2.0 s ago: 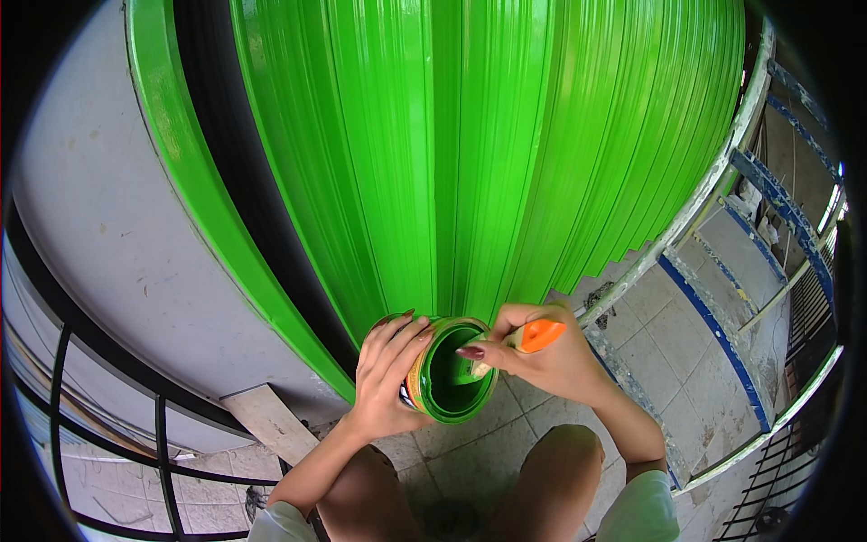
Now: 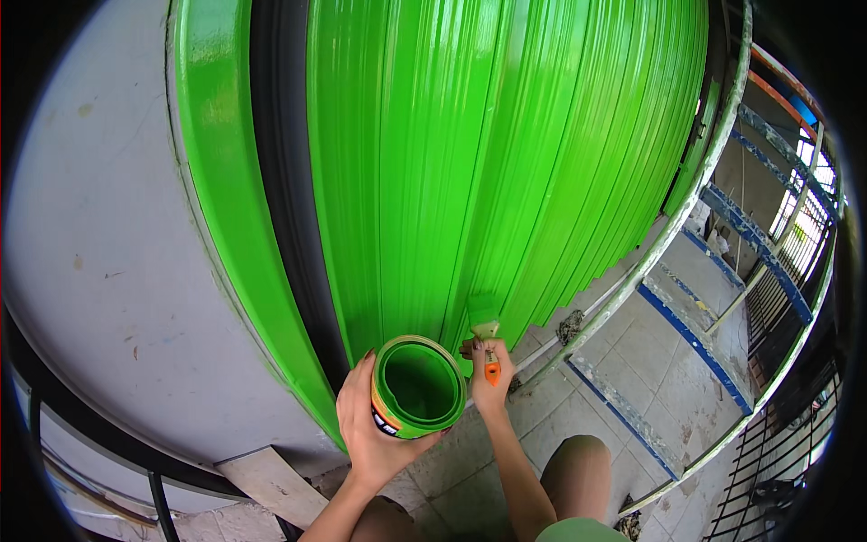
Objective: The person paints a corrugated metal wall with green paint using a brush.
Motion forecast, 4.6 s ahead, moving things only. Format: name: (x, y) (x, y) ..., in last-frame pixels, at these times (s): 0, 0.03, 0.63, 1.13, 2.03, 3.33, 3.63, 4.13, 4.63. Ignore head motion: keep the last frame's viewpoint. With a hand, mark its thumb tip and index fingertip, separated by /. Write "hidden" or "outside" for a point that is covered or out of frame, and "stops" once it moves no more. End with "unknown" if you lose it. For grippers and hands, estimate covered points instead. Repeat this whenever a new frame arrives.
open can of green paint: (417, 388) (416, 387) (419, 392) (419, 393) (431, 391) (443, 398) (444, 401) stops
paintbrush with orange-tipped handle: (488, 339) (486, 336) (513, 217) (472, 345) (503, 273) (527, 196) (506, 202) (509, 179) (531, 111)
left hand: (435, 422)/(368, 355) (434, 423)/(366, 356) (436, 432)/(376, 360) (439, 431)/(378, 362) (444, 428)/(393, 358) (457, 437)/(409, 364) (459, 439)/(412, 365) stops
right hand: (480, 340)/(479, 343) (474, 339)/(474, 344) (500, 216)/(494, 220) (466, 335)/(462, 344) (498, 254)/(489, 268) (514, 179)/(506, 200) (496, 186)/(486, 208) (497, 170)/(494, 187) (518, 85)/(511, 106)

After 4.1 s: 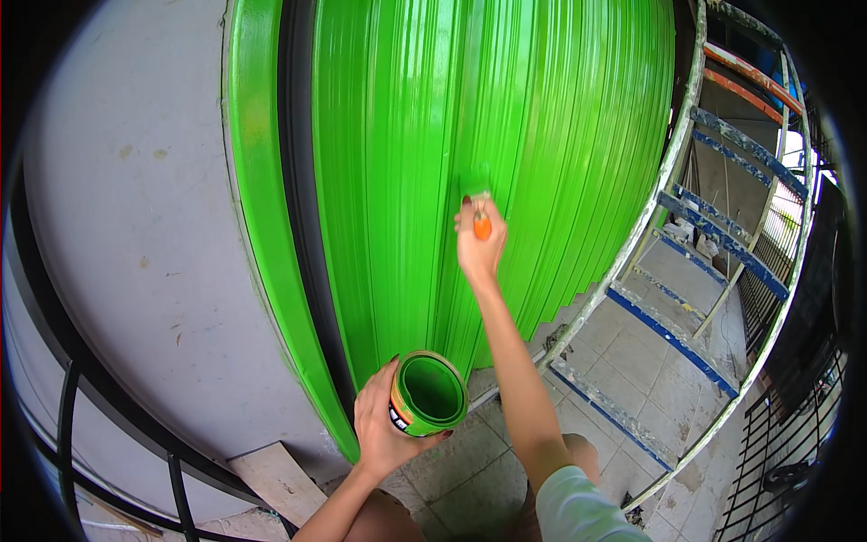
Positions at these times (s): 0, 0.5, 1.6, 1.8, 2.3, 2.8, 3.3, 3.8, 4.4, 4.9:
open can of green paint: (428, 394) (432, 396) (427, 396) (428, 397) (430, 391) (456, 380) (536, 311) (515, 351) (482, 386) (513, 364)
paintbrush with orange-tipped handle: (478, 206) (490, 148) (477, 198) (469, 313) (481, 370) (531, 380) (625, 328) (535, 364) (528, 360) (545, 350)
left hand: (443, 430)/(395, 361) (444, 432)/(400, 363) (443, 434)/(397, 365) (442, 434)/(396, 367) (436, 431)/(388, 360) (451, 433)/(400, 362) (510, 412)/(475, 327) (479, 436)/(428, 371) (422, 449)/(375, 407) (446, 458)/(377, 425)
right hand: (468, 199)/(467, 214) (477, 128)/(474, 146) (465, 190)/(464, 200) (459, 309)/(459, 316) (477, 365)/(474, 372) (544, 384)/(534, 382) (652, 331)/(638, 334) (554, 359)/(544, 366) (545, 357)/(538, 363) (565, 348)/(554, 347)

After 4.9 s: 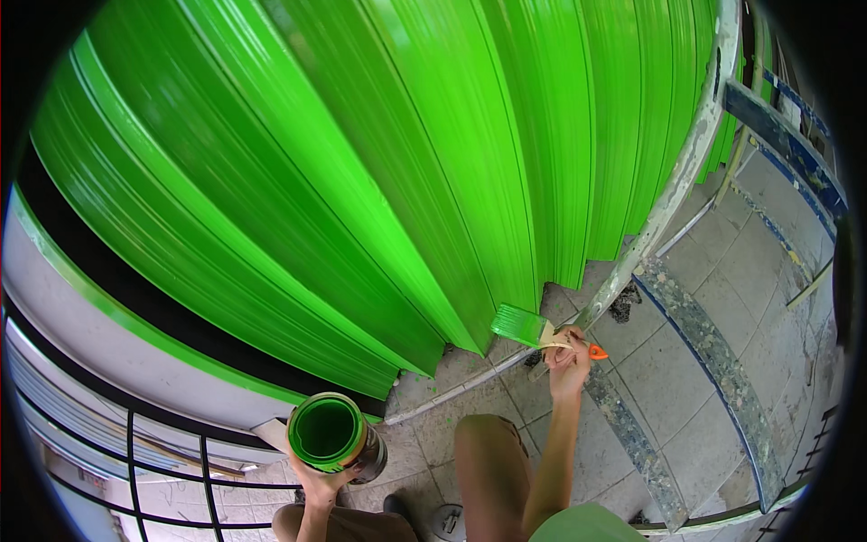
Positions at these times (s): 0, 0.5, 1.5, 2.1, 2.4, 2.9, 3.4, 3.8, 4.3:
open can of green paint: (335, 436) (323, 438) (407, 436) (473, 414) stops
paintbrush with orange-tipped handle: (550, 337) (547, 332) (465, 404) (517, 397) (492, 388) (464, 399) (466, 422) (460, 425) (458, 427)
dark speckled rag: (623, 301) (623, 301) (623, 301) (623, 301) (623, 301) (623, 301) (637, 289) (562, 386) (507, 369)
left hand: (359, 466)/(309, 427) (363, 468)/(313, 409) (418, 466)/(398, 407) (486, 440)/(457, 401) (470, 441)/(428, 409) (469, 397)/(481, 400) (472, 425)/(480, 435) (466, 427)/(473, 438) (464, 429)/(471, 439)
right hand: (581, 336)/(566, 332) (574, 318)/(557, 316) (480, 388)/(474, 388) (546, 401)/(525, 395) (516, 400)/(500, 389) (532, 407)/(523, 390) (626, 325)/(636, 317) (568, 409)/(580, 391) (509, 385)/(513, 370)

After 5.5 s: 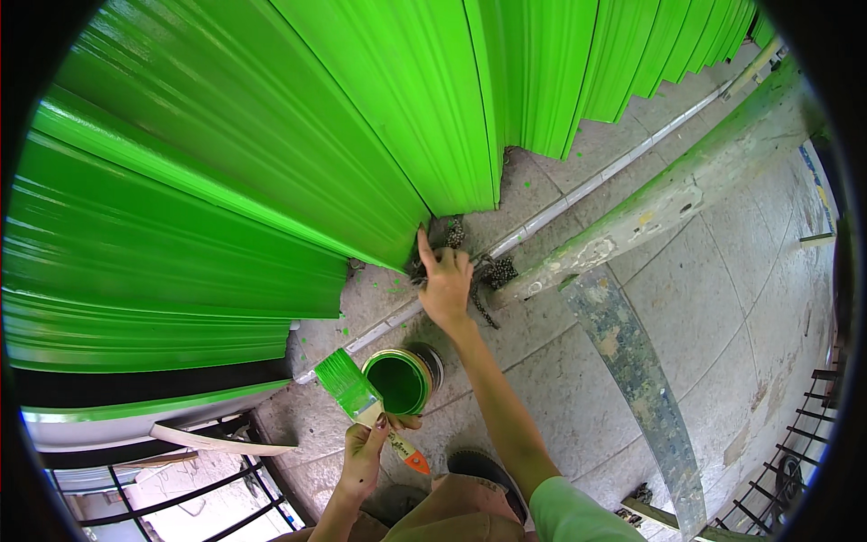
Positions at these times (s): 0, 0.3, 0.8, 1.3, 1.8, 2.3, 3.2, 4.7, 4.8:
open can of green paint: (401, 379) (401, 379) (401, 379) (401, 379) (401, 379) (401, 379) (408, 367) (408, 343) (410, 342)
paintbrush with orange-tipped handle: (374, 413) (376, 415) (371, 416) (363, 416) (353, 419) (417, 398) (464, 401) (452, 342) (455, 338)
dark speckled rag: (446, 260) (444, 268) (442, 267) (411, 240) (454, 327) (531, 388) stops
left hand: (385, 418)/(402, 428) (386, 419)/(402, 431) (381, 421)/(398, 433) (374, 421)/(392, 430) (366, 423)/(384, 433) (430, 402)/(443, 382) (435, 379)/(365, 357) (424, 363)/(358, 318) (428, 364)/(363, 316)
right hand: (431, 274)/(428, 229) (424, 280)/(424, 245) (439, 283)/(430, 254) (415, 251)/(428, 230) (458, 332)/(453, 313) (445, 435)/(449, 398) (496, 417)/(497, 411) (462, 311)/(483, 333) (461, 313)/(478, 330)

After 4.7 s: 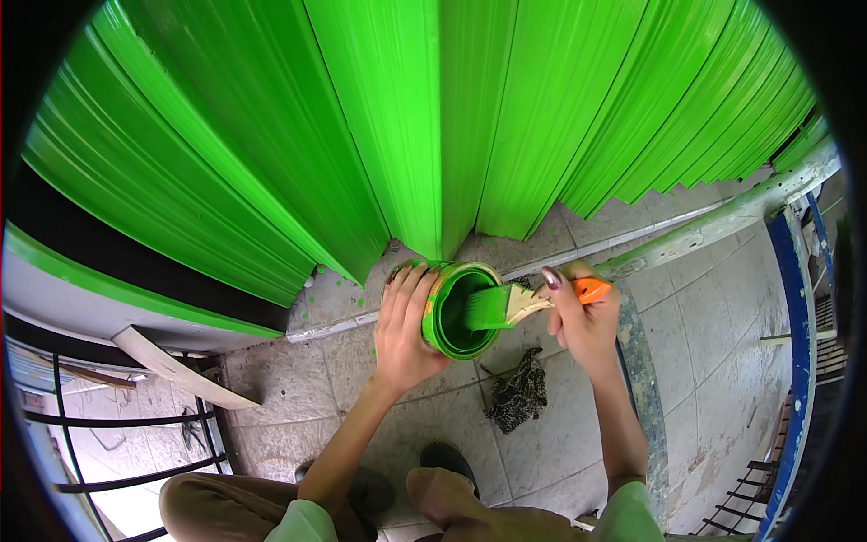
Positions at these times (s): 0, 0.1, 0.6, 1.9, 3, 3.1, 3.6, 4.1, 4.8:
open can of green paint: (458, 310) (457, 311) (430, 327) (413, 321) (425, 338) stops
paintbrush with orange-tipped handle: (528, 301) (527, 300) (490, 360) (460, 321) (475, 345) (473, 344) (466, 355) stops
left hand: (460, 334)/(433, 272) (461, 337)/(432, 273) (434, 348)/(409, 296) (417, 342)/(378, 286) (450, 369)/(406, 314) (449, 367)/(405, 313) (441, 369)/(399, 318) (439, 369)/(404, 324) (445, 366)/(411, 320)
right hand: (548, 276)/(551, 299) (541, 281)/(544, 299) (503, 381)/(500, 360) (461, 316)/(473, 322) (505, 339)/(486, 342) (491, 341)/(482, 340) (474, 357)/(471, 343) stops

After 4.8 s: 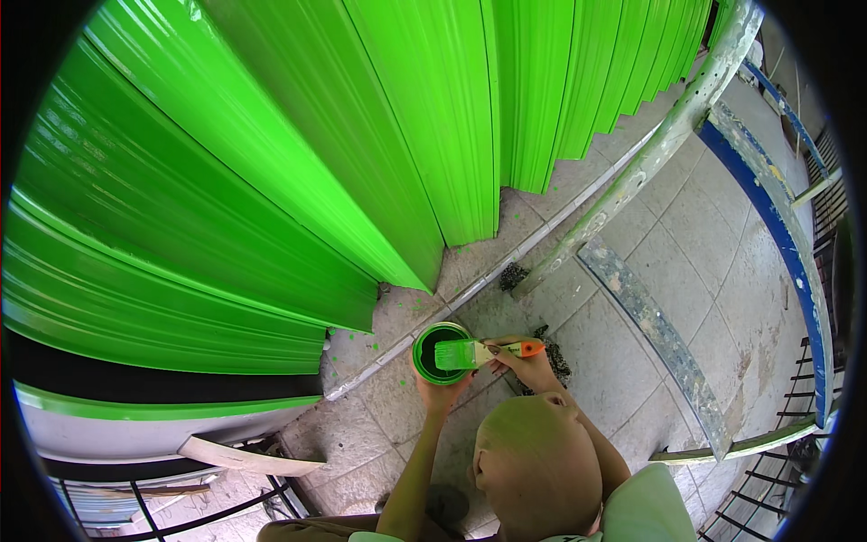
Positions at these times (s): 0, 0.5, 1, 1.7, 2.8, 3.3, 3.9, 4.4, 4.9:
paintbrush with orange-tipped handle: (486, 352) (485, 352) (489, 291) (471, 286) (468, 291) (463, 289) (458, 273) (473, 292) (453, 239)
left hand: (475, 371)/(429, 343) (470, 374)/(427, 347) (468, 380)/(435, 355) (464, 381)/(438, 359) (468, 382)/(434, 356) (466, 383)/(431, 357) (463, 381)/(428, 358) (466, 380)/(431, 357) (463, 377)/(444, 361)
right hand: (496, 351)/(487, 342) (494, 349)/(485, 341) (502, 289)/(493, 281) (474, 278)/(469, 277) (475, 285)/(469, 282) (471, 283)/(466, 280) (473, 269)/(464, 261) (482, 282)/(474, 281) (481, 234)/(465, 227)

